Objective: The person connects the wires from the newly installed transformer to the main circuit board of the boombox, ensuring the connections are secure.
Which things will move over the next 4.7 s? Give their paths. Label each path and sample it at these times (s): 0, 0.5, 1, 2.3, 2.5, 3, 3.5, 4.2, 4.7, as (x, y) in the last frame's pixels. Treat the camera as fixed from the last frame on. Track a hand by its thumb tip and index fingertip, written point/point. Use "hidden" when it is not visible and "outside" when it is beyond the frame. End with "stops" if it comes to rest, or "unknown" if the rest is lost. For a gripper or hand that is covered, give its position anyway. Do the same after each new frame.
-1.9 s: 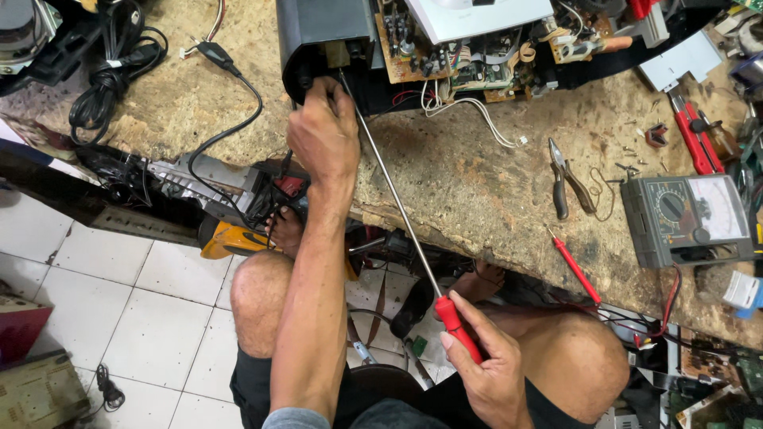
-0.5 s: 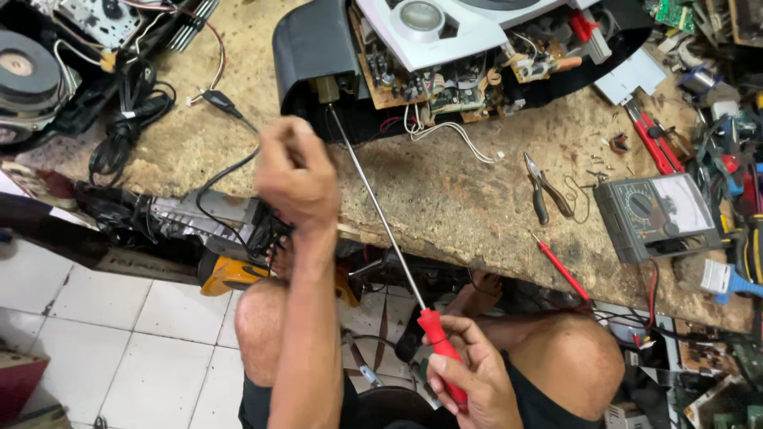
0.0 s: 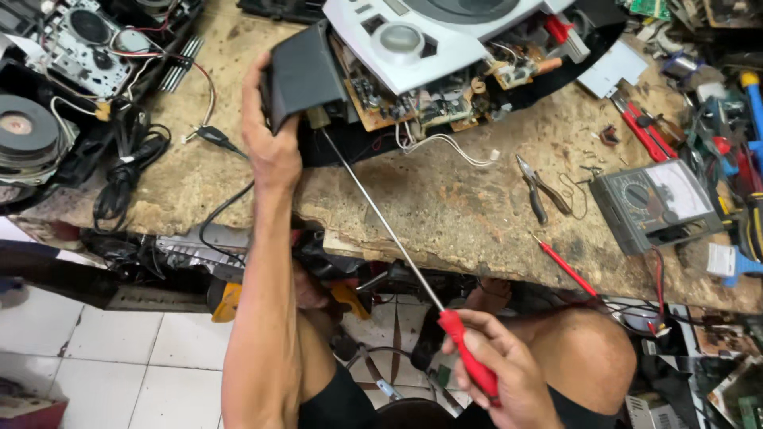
long red-handled screwdriver: (409, 261) (418, 269) (422, 257) (431, 120) stops
open black and silver boombox body: (429, 60) (415, 58) (427, 52) (390, 9) (386, 9) (396, 18) (398, 29) (396, 28) (400, 33)
left hand: (295, 101)/(264, 58) (303, 100)/(262, 58) (298, 92)/(260, 44) (276, 57)/(242, 44) (280, 62)/(245, 47) (287, 78)/(254, 47) (292, 84)/(253, 45) (285, 80)/(254, 47) (279, 78)/(248, 47)
right hand: (467, 339)/(454, 317) (474, 359)/(464, 328) (481, 345)/(483, 295) (318, 136)/(334, 113) (315, 134)/(338, 115) (333, 135)/(336, 139) (335, 135)/(334, 130) stops

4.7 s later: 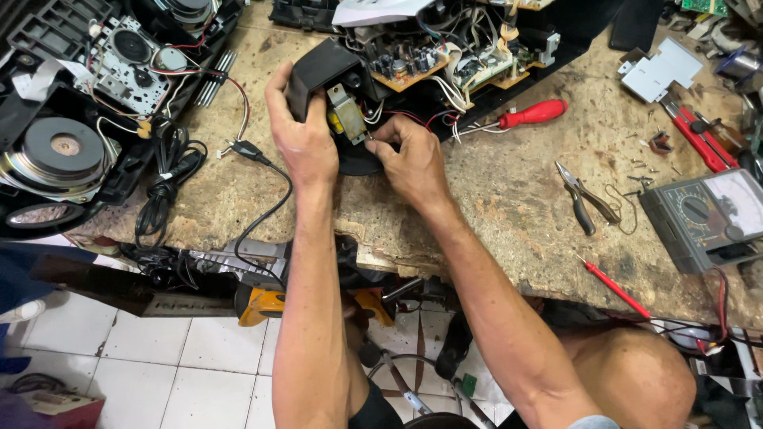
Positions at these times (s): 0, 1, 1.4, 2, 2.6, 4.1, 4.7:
left hand: (318, 94)/(288, 63) (311, 89)/(288, 66) (305, 72)/(286, 73) (359, 111)/(294, 56) (355, 116)/(290, 57) stops
right hand: (369, 144)/(376, 145) (362, 146)/(366, 144) (360, 145)/(365, 142) (360, 143)/(365, 142) (362, 150)/(360, 146) (362, 144)/(359, 143) (355, 145)/(355, 142)

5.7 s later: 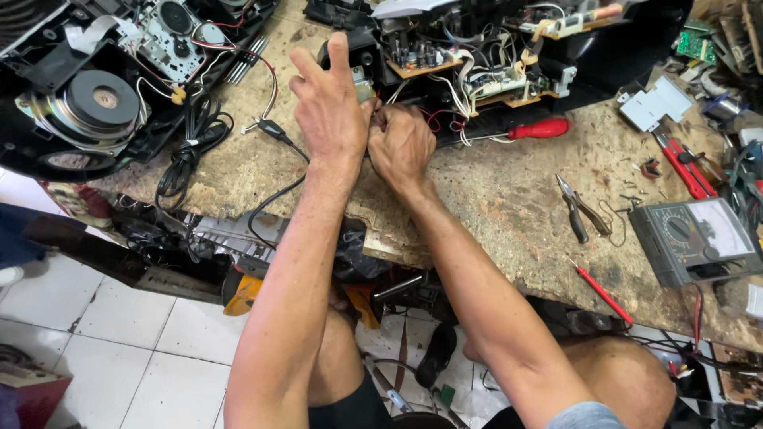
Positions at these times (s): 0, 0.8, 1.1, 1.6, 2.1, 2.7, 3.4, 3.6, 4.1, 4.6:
long red-handled screwdriver: (472, 139) (472, 139) (472, 139) (508, 145) (598, 296) (493, 263) (488, 262) (487, 261) (474, 277) (457, 287)
open black and silver boombox body: (477, 48) (491, 38) (477, 28) (492, 24) (484, 50) (490, 54) (488, 57) (489, 57) (493, 74) (515, 93)
left hand: (367, 97)/(335, 44) (373, 96)/(330, 53) (376, 96)/(331, 49) (379, 101)/(335, 42) (379, 105)/(342, 47) (378, 101)/(339, 47) (377, 100)/(339, 46) (376, 103)/(340, 45) (380, 107)/(347, 59) (374, 123)/(369, 90)
right hand: (370, 105)/(381, 135) (368, 105)/(377, 127) (478, 122)/(478, 133) (565, 160)/(562, 144) (728, 415)/(714, 385) (571, 362)/(572, 344) (561, 363)/(563, 340) (560, 363)/(560, 342) (550, 376)/(542, 342) (527, 377)/(501, 352)

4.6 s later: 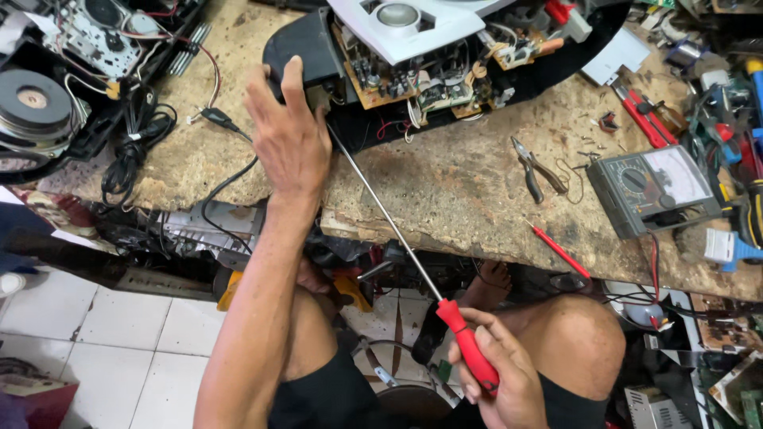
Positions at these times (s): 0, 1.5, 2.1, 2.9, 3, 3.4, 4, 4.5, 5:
left hand: (311, 98)/(291, 62) (346, 161)/(339, 153) (338, 150)/(355, 141) (332, 157)/(334, 139) (332, 161)/(337, 136) (350, 141)/(340, 144) (364, 167)/(353, 131) (360, 175)/(355, 143) (384, 174)/(366, 128)
right hand: (479, 336)/(458, 316) (470, 350)/(457, 319) (473, 351)/(458, 318) (469, 338)/(438, 324) (468, 337)/(439, 324) (478, 339)/(445, 318) stops

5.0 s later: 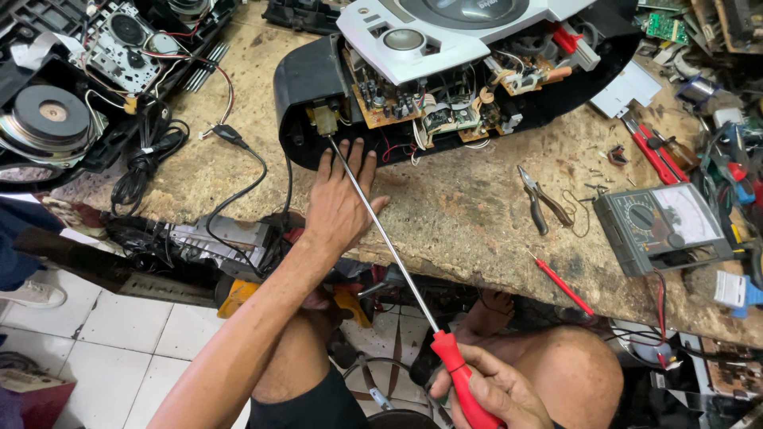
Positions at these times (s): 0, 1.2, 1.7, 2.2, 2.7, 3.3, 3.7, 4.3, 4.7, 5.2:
long red-handled screwdriver: (411, 282) (409, 284) (411, 282) (408, 283) (406, 278) (424, 285) (431, 289) (430, 281) stops
left hand: (389, 199)/(373, 152) (349, 189)/(356, 159) (386, 191)/(354, 144) (360, 211)/(355, 206) (354, 190)/(353, 215) (326, 101)/(309, 65) (335, 114)/(313, 71) (315, 100)/(307, 61) (306, 98)/(304, 67) (307, 96)/(306, 65)
right hand: (471, 380)/(440, 344) (450, 387)/(451, 332) (449, 388)/(460, 350) (463, 370)/(444, 345) (440, 400)/(458, 359) (481, 390)/(474, 360) (487, 385)/(485, 365) (498, 359)/(486, 345) (491, 366)/(484, 353) (479, 367)/(486, 350)

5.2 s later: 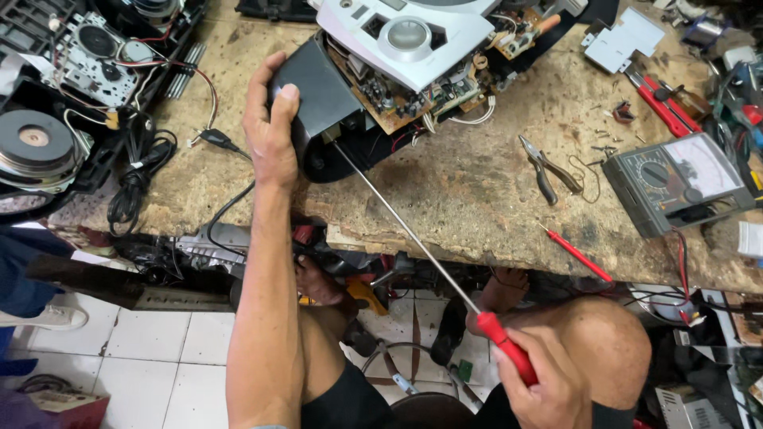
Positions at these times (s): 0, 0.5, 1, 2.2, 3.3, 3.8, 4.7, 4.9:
long red-handled screwdriver: (441, 269) (440, 273) (440, 276) (437, 274) (435, 269) (438, 265) (694, 292) outside
left hand: (289, 91)/(285, 58) (289, 93)/(282, 58) (287, 96)/(280, 60) (289, 94)/(282, 60) (286, 81)/(283, 54) (291, 82)/(288, 54) (266, 133)/(257, 119) (327, 252)/(334, 263)
right hand: (499, 351)/(504, 333) (513, 345)/(500, 332) (498, 365)/(503, 343) (510, 354)/(486, 342) (501, 360)/(496, 331) (509, 346)/(498, 325) (723, 383)/(729, 346) outside

